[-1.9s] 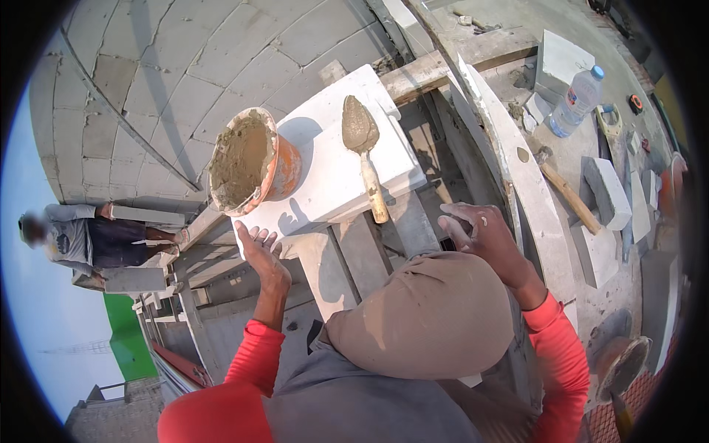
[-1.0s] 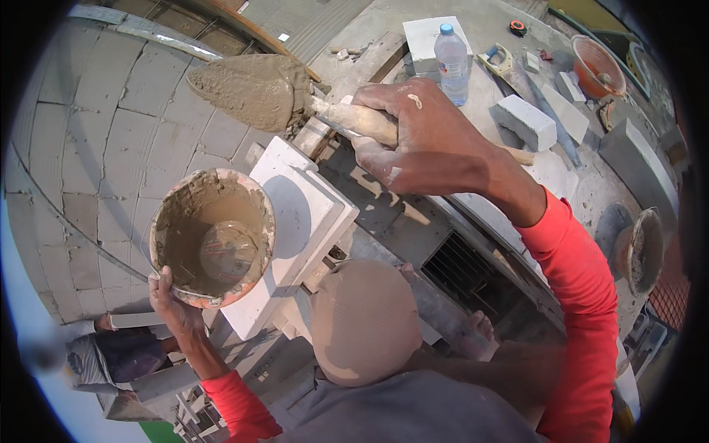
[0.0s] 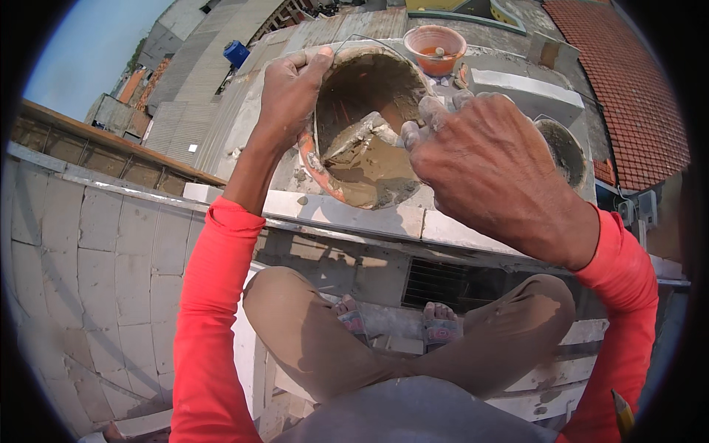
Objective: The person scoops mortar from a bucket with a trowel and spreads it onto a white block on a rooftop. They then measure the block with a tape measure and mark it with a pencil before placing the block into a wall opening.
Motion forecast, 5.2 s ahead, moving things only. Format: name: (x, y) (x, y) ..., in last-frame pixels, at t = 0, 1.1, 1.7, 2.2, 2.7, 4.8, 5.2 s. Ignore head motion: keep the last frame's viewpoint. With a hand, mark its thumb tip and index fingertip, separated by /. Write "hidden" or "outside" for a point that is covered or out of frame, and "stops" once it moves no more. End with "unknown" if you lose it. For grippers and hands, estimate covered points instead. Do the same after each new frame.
orange mortar bucket: (366, 127) (391, 147) (381, 150) (379, 146) (366, 152) (242, 70) (245, 98)
wooden-handled trowel: (371, 131) (404, 114) (417, 124) (421, 105) (404, 118) (256, 189) (262, 191)
left hand: (333, 53)/(335, 67) (360, 82)/(357, 94) (367, 90)/(356, 102) (371, 84)/(362, 87) (329, 81)/(318, 85) (127, 177)/(131, 181) (134, 184)/(138, 188)
right hand: (448, 167)/(446, 158) (436, 159)/(441, 160) (451, 156)/(452, 150) (458, 147)/(469, 135) (446, 154)/(449, 142) (284, 198)/(288, 191) (277, 196)/(290, 187)

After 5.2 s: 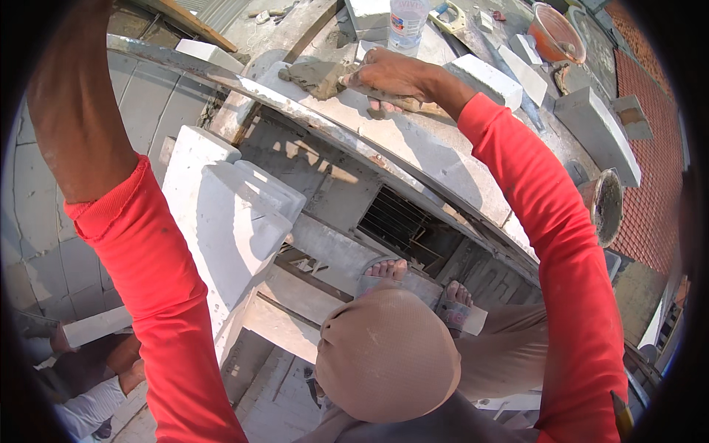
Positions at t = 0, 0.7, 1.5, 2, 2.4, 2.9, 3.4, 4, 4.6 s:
orange mortar bucket: outside outside (517, 44) (544, 56) (590, 73) (597, 98) (599, 117) (617, 140) outside
wooden-handled trowel: (330, 78) (524, 22) (524, 4) (568, 97) (549, 67) (567, 79) (589, 69) (537, 121) (446, 120)
left hand: (99, 24)/(104, 31) outside unknown
right hand: (347, 94)/(363, 86) (558, 77)/(564, 73) (545, 97)/(546, 75) (597, 158)/(593, 152) (573, 128)/(571, 132) (579, 148)/(577, 150) (580, 133)/(577, 137) (557, 172)/(547, 175) (476, 197)/(482, 185)

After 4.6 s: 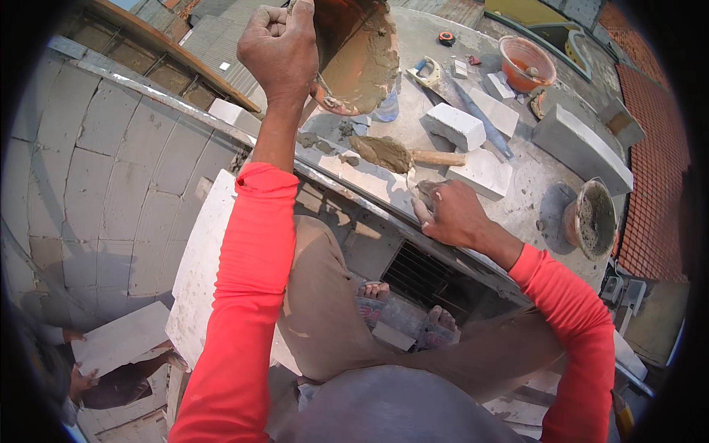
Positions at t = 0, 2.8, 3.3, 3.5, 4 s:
orange mortar bucket: (352, 50) hidden (342, 96) (374, 82) (408, 87)
wooden-handled trowel: (393, 158) (427, 192) (487, 230) (505, 185) (450, 99)
right hand: (423, 215)/(432, 206) (450, 177)/(470, 179) (517, 233)/(532, 236) (540, 216)/(545, 204) (493, 121)/(508, 121)

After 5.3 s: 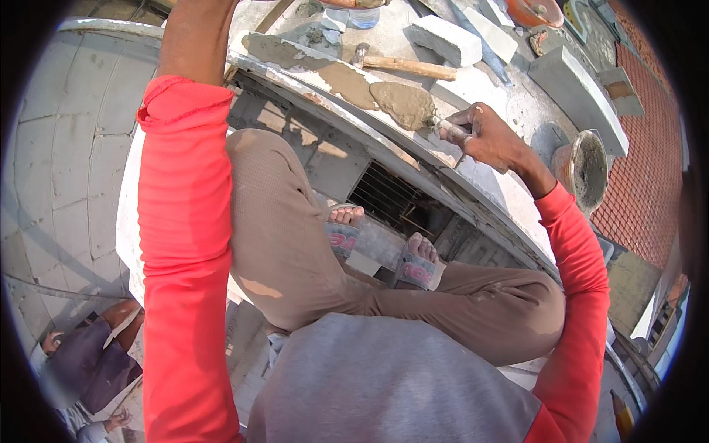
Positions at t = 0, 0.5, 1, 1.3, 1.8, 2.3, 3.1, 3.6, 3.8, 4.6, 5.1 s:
orange mortar bucket: (349, 3) outside outside outside outside outside outside outside outside (482, 18) (471, 40)
wooden-handled trowel: (415, 109) (415, 100) (471, 149) (513, 67) (507, 5) outside (450, 106) (484, 162) (519, 193) (533, 32) (505, 1)
right hand: (450, 135)/(459, 139) (450, 111)/(476, 130) (502, 159)/(523, 176) (552, 114)/(533, 127) (507, 83)/(515, 67) (527, 68)/(528, 44) (481, 167)/(482, 141) (518, 175)/(536, 190) (545, 211)/(557, 226) (551, 98)/(558, 94) (561, 84)/(567, 72)

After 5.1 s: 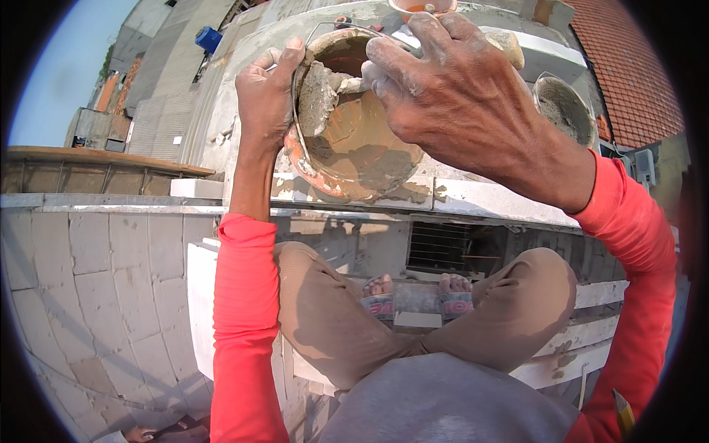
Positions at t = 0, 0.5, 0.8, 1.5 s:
wooden-handled trowel: (330, 91) (375, 90) (356, 80) (351, 102)
left hand: (296, 43)/(304, 54) (324, 51)/(315, 70) (298, 43)/(295, 61) (297, 43)/(295, 59)
right hand: (416, 104)/(413, 91) (404, 128)/(408, 129) (393, 132)/(396, 130) (402, 139)/(408, 140)

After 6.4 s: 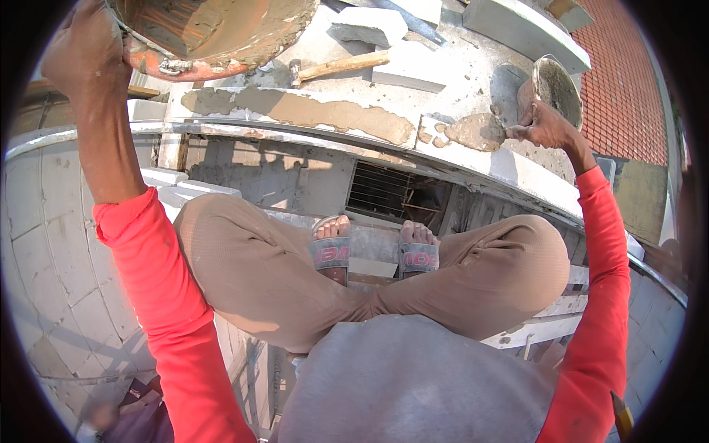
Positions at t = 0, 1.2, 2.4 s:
orange mortar bucket: hidden outside (235, 48)
wooden-handled trowel: (487, 132) (345, 22) (445, 131)
right hand: (506, 135)/(532, 138) (408, 15)/(452, 37) (480, 125)/(501, 131)

